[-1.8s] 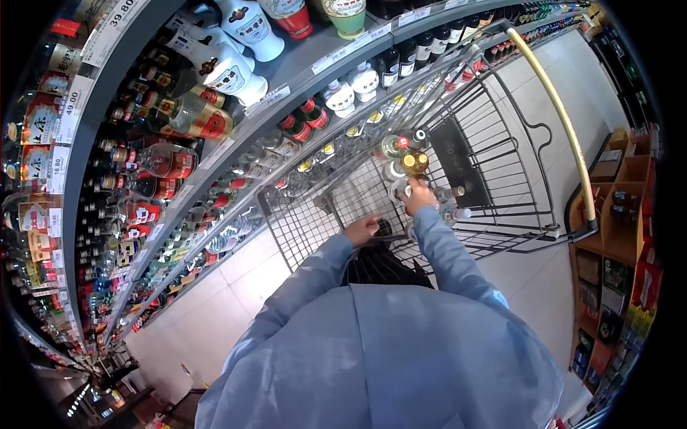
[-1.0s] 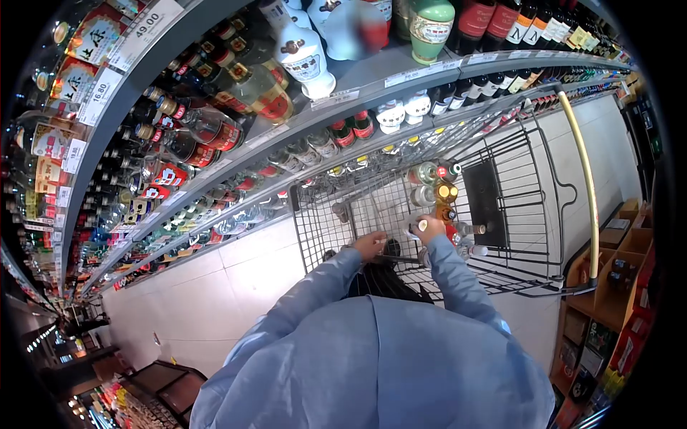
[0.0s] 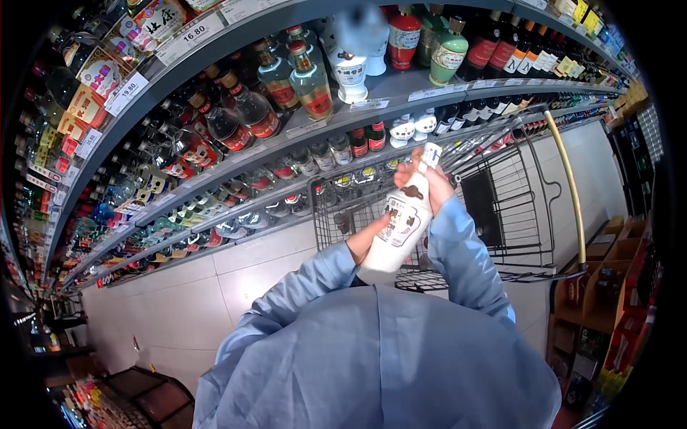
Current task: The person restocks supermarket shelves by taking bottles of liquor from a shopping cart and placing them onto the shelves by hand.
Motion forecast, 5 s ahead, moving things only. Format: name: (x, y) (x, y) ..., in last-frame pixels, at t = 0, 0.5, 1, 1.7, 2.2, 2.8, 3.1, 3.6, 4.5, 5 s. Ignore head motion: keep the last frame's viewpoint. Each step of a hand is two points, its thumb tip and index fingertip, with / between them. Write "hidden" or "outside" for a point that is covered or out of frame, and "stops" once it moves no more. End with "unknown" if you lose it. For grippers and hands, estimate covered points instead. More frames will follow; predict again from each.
white ceramic liquor bottle: (403, 219) (380, 224) (354, 235) (357, 222) (373, 214) (402, 154) (407, 58) (387, 59) (381, 58) (388, 58)
left hand: (383, 212)/(412, 229) (348, 245)/(406, 243) (332, 267)/(382, 247) (339, 253)/(380, 233) (354, 243)/(388, 227) (398, 199)/(399, 139) (404, 93)/(382, 82) (398, 104)/(382, 84) (400, 94)/(385, 79) (358, 232)/(359, 229)
right hand: (416, 162)/(415, 155) (390, 139)/(386, 128) (376, 136)/(369, 126) (378, 136)/(376, 126) (388, 133)/(386, 127) (411, 97)/(421, 98) (406, 29)/(420, 30) (380, 36)/(389, 31) (372, 24)/(381, 20) (447, 188)/(448, 191)

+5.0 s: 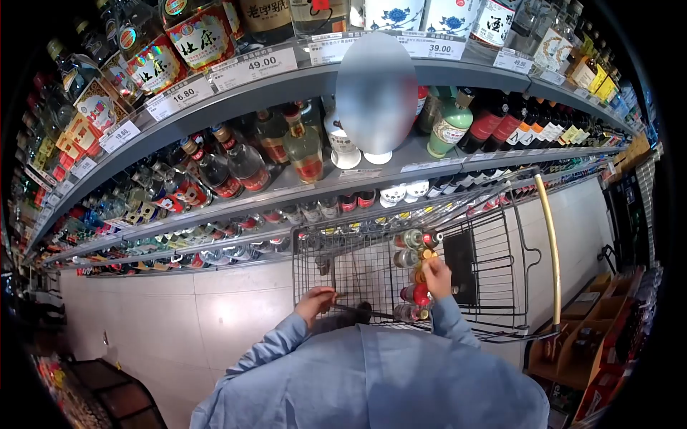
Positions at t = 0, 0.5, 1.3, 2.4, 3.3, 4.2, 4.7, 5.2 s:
left hand: (330, 295)/(333, 292) (348, 301)/(347, 298) (314, 305)/(324, 303) (359, 305)/(369, 307) (355, 310)/(362, 309) (380, 310)/(383, 308) (417, 314)/(410, 314) (416, 314)/(413, 317)
right hand: (425, 265)/(425, 267) (403, 323)/(408, 313) (384, 325)/(394, 304) (416, 316)/(412, 310) (410, 321)/(408, 312) (412, 321)/(410, 312) (406, 323)/(399, 315) (404, 320)/(402, 314)

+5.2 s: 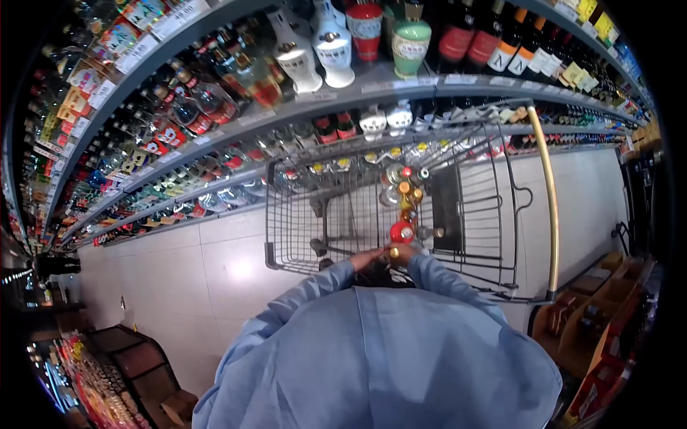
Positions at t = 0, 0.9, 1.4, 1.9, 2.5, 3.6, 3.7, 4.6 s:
clear bottle with gold label and gold cap: (392, 196) (392, 196) (392, 196) (392, 195) (375, 209) (329, 205) (331, 201) (331, 214)
left hand: (385, 247)/(387, 253) (388, 252)/(390, 258) (387, 239)/(395, 240) (362, 238)/(367, 237) (328, 225)/(337, 222) (220, 234)/(287, 222) (210, 242)/(283, 229) (224, 263)/(274, 238)
right hand: (385, 259)/(383, 253) (386, 263)/(384, 254) (394, 245)/(396, 235) (391, 195)/(395, 186) (368, 204)/(371, 200) (384, 127)/(382, 134) (392, 130)/(386, 146) (396, 141)/(389, 149)

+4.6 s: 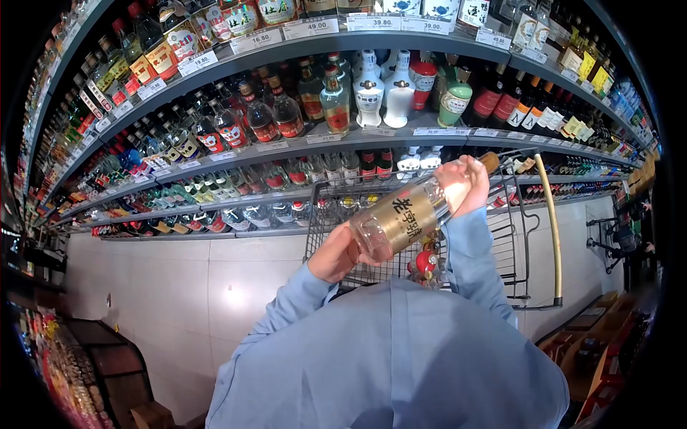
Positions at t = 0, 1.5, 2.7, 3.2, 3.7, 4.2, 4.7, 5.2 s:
clear bottle with gold label and gold cap: (410, 213) (480, 223) (312, 110) (305, 107) (279, 93) outside outside outside
left hand: (347, 227)/(379, 219) (462, 255)/(453, 231) (303, 139)/(306, 134) (303, 143)/(304, 131) (286, 120)/(284, 102) (297, 10)/outside (300, 13)/outside (310, 38)/(300, 6)
right hand: (471, 158)/(467, 163) (522, 169)/(519, 173) (286, 81)/(294, 81) (283, 83)/(287, 81) (231, 73)/(240, 73) outside outside outside

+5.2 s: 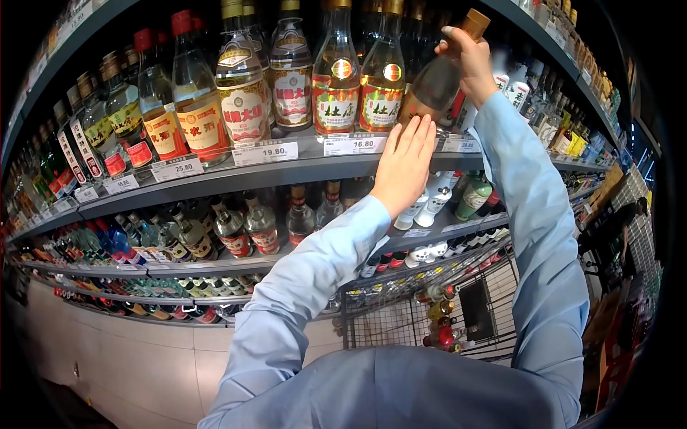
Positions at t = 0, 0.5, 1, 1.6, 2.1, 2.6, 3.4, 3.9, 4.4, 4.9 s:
clear bottle with gold label and gold cap: (435, 85) (425, 85) (422, 86) stops
left hand: (426, 162)/(433, 126) (428, 173)/(430, 133) (430, 177)/(430, 133) (429, 178)/(431, 134) (427, 178)/(429, 135) (427, 182)/(432, 139) (438, 343)/(437, 335) (465, 344)/(465, 341) (476, 353)/(477, 349) (459, 351)/(455, 343)
right hand: (445, 28)/(447, 32) (423, 24)/(420, 24) (423, 26)/(447, 14) (426, 25)/(447, 16) (427, 31)/(442, 19) (439, 231)/(440, 214) (452, 352)/(444, 337) (474, 357)/(469, 339) (491, 365)/(483, 347) (480, 357)/(472, 342)

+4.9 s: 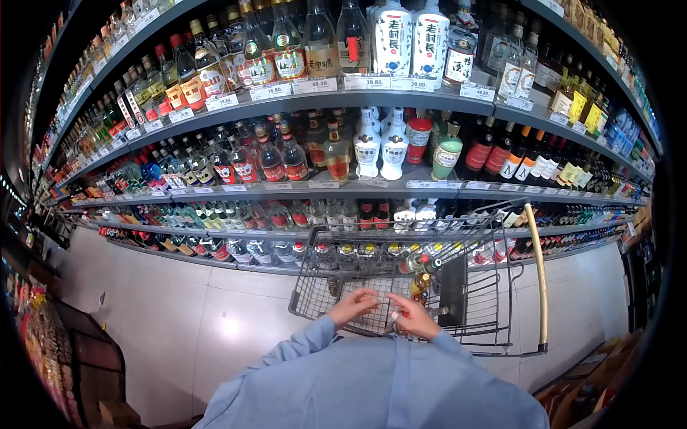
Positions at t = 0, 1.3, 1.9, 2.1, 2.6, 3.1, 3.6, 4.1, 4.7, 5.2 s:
clear bottle with red and gold label: (415, 263) (415, 263) (415, 263) (415, 263) (415, 263) (472, 266) (466, 265) (465, 274) (484, 285) (499, 293)
wire shopping cart with yellow handle: (421, 286) (424, 300) (435, 300) (440, 302) (454, 303) (463, 298) stops
left hand: (373, 301)/(376, 294) (348, 342)/(342, 336) (365, 345)/(359, 339) (372, 349)/(366, 342) (396, 343)/(386, 343) (427, 311)/(424, 304) (415, 320)/(412, 313) (419, 316)/(416, 312) (458, 290)/(476, 299) (462, 299)/(487, 309)
right hand: (392, 317)/(388, 295) (416, 348)/(429, 334) (433, 347)/(448, 334) (439, 350)/(454, 335) (459, 349)/(470, 336) (467, 276)/(472, 264) (458, 276)/(462, 271) (450, 276)/(455, 278) (497, 231)/(496, 243) (508, 226)/(505, 238)

